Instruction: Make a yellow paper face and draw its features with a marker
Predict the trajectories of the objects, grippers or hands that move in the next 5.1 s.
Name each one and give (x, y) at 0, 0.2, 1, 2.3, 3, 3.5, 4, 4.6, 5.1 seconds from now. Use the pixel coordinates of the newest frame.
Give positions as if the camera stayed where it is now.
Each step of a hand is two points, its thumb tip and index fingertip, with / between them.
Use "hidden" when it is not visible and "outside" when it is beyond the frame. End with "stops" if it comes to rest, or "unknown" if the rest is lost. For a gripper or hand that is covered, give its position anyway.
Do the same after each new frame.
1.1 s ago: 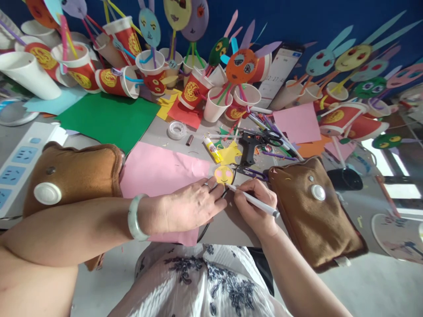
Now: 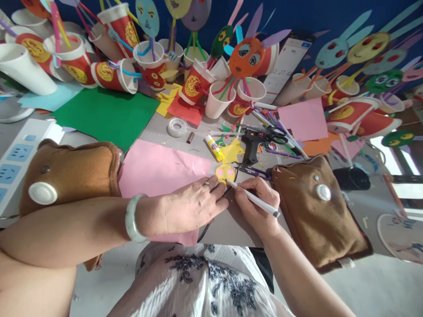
white marker with brownish-grey end: (254, 198) (255, 198) (255, 198) (255, 200) (255, 200) (260, 200) (254, 198) (254, 198) (267, 201)
right hand: (240, 188)/(241, 192) (240, 188)/(241, 192) (241, 188)/(241, 192) (239, 188)/(240, 193) (240, 188)/(240, 193) (245, 188)/(245, 192) (241, 188)/(241, 193) (240, 188)/(241, 194) (246, 183)/(247, 186)

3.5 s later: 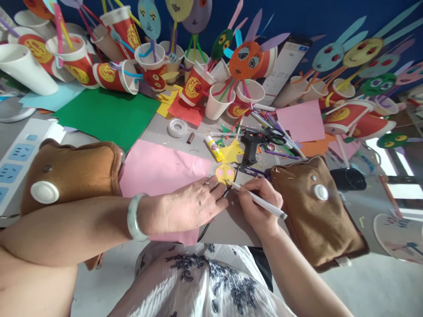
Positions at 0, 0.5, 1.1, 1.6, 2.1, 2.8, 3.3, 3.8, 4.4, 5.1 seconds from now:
white marker with brownish-grey end: (259, 200) (254, 199) (254, 199) (268, 204) (257, 201) (200, 161) (199, 155) (204, 148) (217, 145) (202, 139)
right hand: (244, 188)/(245, 192) (240, 188)/(240, 193) (240, 188)/(241, 194) (246, 183)/(247, 186) (245, 196)/(237, 183) (197, 158)/(195, 156) (197, 153)/(193, 149) (196, 141)/(187, 137) (211, 139)/(208, 140) (202, 139)/(199, 139)

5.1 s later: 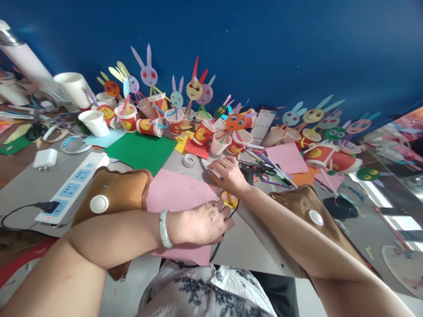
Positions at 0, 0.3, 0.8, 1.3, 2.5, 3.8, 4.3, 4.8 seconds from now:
white marker with brownish-grey end: (210, 169) (208, 166) (203, 163) stops
brown hot water bag: (317, 225) (317, 225) (317, 225) (317, 225) (317, 225) (317, 225) (338, 241) (360, 259)
right hand: (210, 170)/(207, 169) (203, 169)/(201, 162) (204, 178)/(194, 148) (206, 179)/(189, 153) (277, 178)/(274, 176) (280, 183)/(284, 184) unknown

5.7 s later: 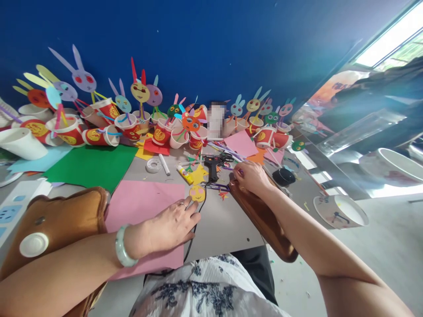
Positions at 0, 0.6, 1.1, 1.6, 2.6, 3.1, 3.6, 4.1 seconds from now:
white marker with black end: hidden hidden hidden hidden (243, 150) (279, 134) (261, 172) (240, 215)
black marker cap: hidden hidden hidden hidden hidden (257, 156) (235, 182) (208, 213)
right hand: (234, 171)/(234, 172) (244, 164)/(244, 163) (249, 153)/(246, 151) unknown

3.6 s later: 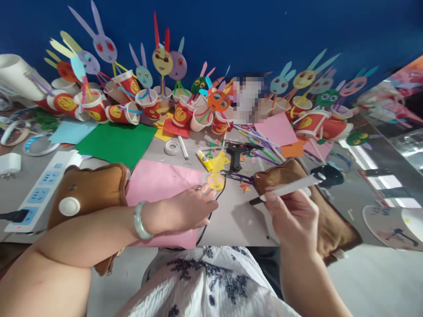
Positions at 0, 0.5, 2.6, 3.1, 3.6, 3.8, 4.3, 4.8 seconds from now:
white marker with black end: (306, 166) (268, 213) hidden (357, 240) (272, 206) (262, 201) (253, 191) (247, 195)
black marker cap: (265, 175) (228, 204) (231, 245) (224, 223) (216, 213) stops
left hand: (207, 219)/(210, 207) (212, 215)/(211, 206) (240, 260)/(210, 247) (230, 236)/(207, 228) (213, 215)/(209, 207) (212, 215)/(209, 207) (210, 215)/(208, 210) (205, 214)/(210, 210)

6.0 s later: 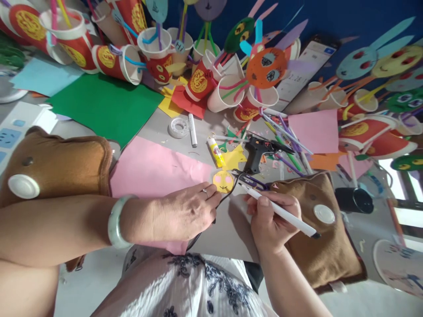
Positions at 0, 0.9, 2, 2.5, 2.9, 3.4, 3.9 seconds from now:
white marker with black end: (278, 210) (258, 202) (247, 209) (243, 209) (250, 207) (249, 208) (243, 209)
left hand: (201, 217)/(207, 210) (203, 217)/(209, 210) (200, 224)/(208, 212) (202, 219)/(208, 211) (199, 224)/(208, 212) stops
right hand: (257, 195)/(261, 197) (237, 193)/(241, 188) (231, 198)/(233, 195) (229, 198)/(230, 197) (235, 197)/(239, 195) (233, 199)/(238, 197) (229, 199)/(231, 198)

